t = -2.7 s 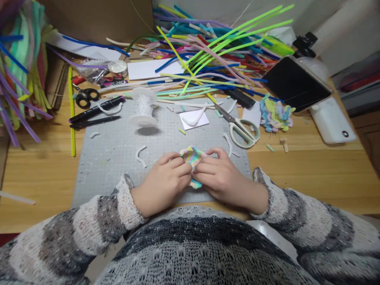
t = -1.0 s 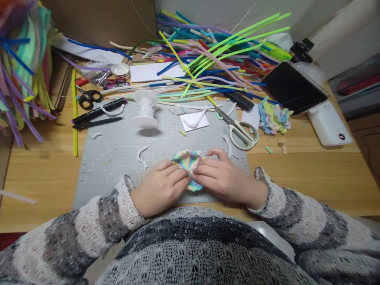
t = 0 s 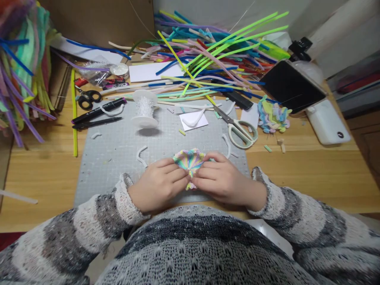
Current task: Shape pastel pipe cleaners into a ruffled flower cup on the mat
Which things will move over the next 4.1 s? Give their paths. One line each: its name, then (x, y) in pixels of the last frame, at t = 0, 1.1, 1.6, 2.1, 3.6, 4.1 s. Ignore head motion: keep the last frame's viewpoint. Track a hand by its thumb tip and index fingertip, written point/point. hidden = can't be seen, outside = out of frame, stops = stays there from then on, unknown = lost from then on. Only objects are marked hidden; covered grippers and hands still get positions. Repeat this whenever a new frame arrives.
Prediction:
left hand: (188, 182)/(191, 182) (189, 183)/(189, 178) (187, 181)/(190, 173) (185, 182)/(189, 172) (186, 182)/(192, 174) (186, 183)/(191, 175)
right hand: (195, 184)/(195, 186) (196, 183)/(190, 178) (194, 182)/(194, 181) stops

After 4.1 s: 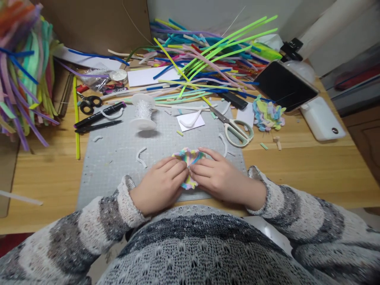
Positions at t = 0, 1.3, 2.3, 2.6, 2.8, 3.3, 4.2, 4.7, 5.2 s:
left hand: (185, 182)/(190, 174) (187, 182)/(188, 180) (190, 181)/(187, 180) (191, 179)/(184, 182) (187, 181)/(186, 181) (191, 180)/(185, 183) (190, 182)/(186, 182) (191, 182)/(189, 181) (191, 183)/(192, 179)

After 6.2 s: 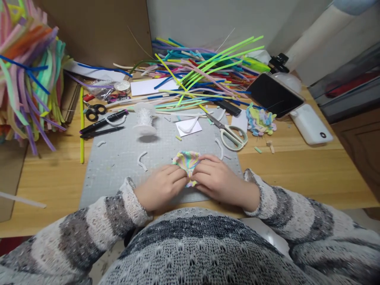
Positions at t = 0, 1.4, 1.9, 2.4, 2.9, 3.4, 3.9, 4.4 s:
right hand: (192, 182)/(193, 183) (196, 181)/(196, 181) (195, 180)/(194, 183) (196, 175)/(198, 183) (194, 181)/(197, 186) (198, 178)/(196, 181) stops

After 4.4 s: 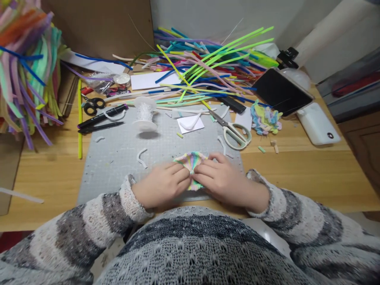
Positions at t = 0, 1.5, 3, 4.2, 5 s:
left hand: (189, 183)/(186, 182) (192, 183)/(188, 188) (193, 185)/(187, 187) (196, 186)/(189, 189) (191, 188)/(183, 191)
right hand: (198, 178)/(197, 179) (196, 177)/(200, 184) (198, 181)/(199, 187) (197, 179)/(200, 186) (193, 182)/(195, 188)

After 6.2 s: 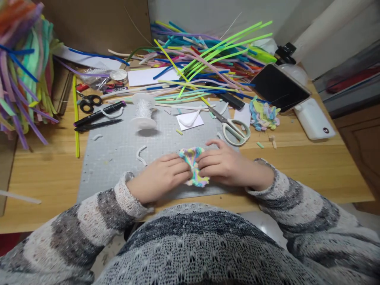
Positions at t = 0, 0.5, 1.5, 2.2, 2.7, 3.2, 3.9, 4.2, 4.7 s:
pastel striped pipe cleaner flower cup: (194, 166) (194, 166) (190, 171) (189, 158) (195, 163) (184, 127) (190, 115) (183, 101) (178, 105)
left hand: (190, 181)/(194, 177) (196, 183)/(190, 184) (192, 184)/(186, 187) (173, 146)/(188, 141) (155, 142)/(197, 143) (155, 117)/(174, 106) (148, 104)/(174, 97) (111, 107)/(165, 90) (106, 107)/(161, 98)
right hand: (203, 176)/(200, 180) (198, 179)/(201, 186) (196, 181)/(197, 186) (213, 128)/(202, 128) (208, 197)/(196, 143) (210, 119)/(205, 122) (210, 108)/(211, 105) (204, 112)/(203, 118) (205, 116)/(197, 122)

